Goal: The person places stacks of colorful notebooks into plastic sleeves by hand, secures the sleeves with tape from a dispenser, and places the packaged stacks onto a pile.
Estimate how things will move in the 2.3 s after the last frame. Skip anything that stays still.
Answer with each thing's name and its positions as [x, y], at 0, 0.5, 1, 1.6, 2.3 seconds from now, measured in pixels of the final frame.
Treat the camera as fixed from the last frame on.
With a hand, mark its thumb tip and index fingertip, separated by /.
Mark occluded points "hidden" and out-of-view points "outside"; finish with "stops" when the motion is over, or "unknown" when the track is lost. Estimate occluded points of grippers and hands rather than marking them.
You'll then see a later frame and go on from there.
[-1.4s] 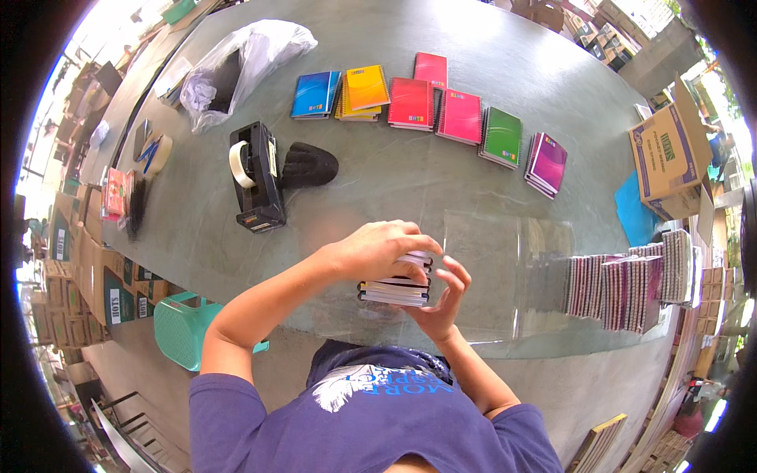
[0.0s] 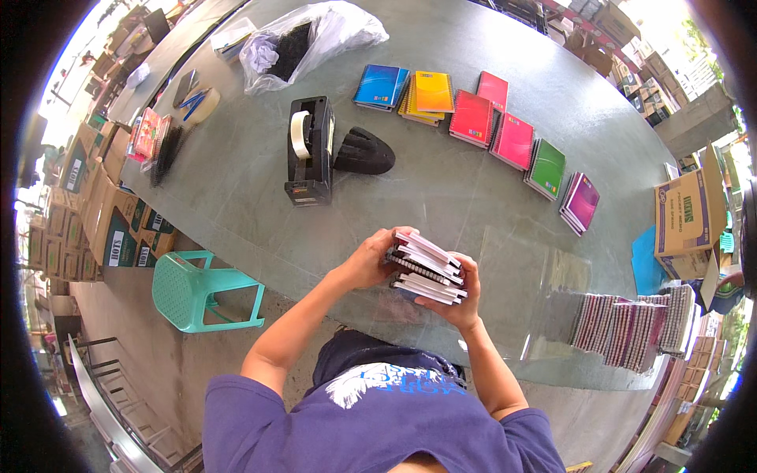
stack of small spiral notebooks: [427, 268] [428, 274] [434, 264] [435, 275] [445, 284]
left hand: [395, 270]/[407, 237] [389, 270]/[402, 215] [389, 305]/[404, 229] [417, 294]/[424, 243] [428, 291]/[435, 254]
right hand: [414, 303]/[450, 256] [416, 307]/[447, 257] [420, 312]/[456, 254] [418, 309]/[461, 255] [428, 296]/[462, 267]

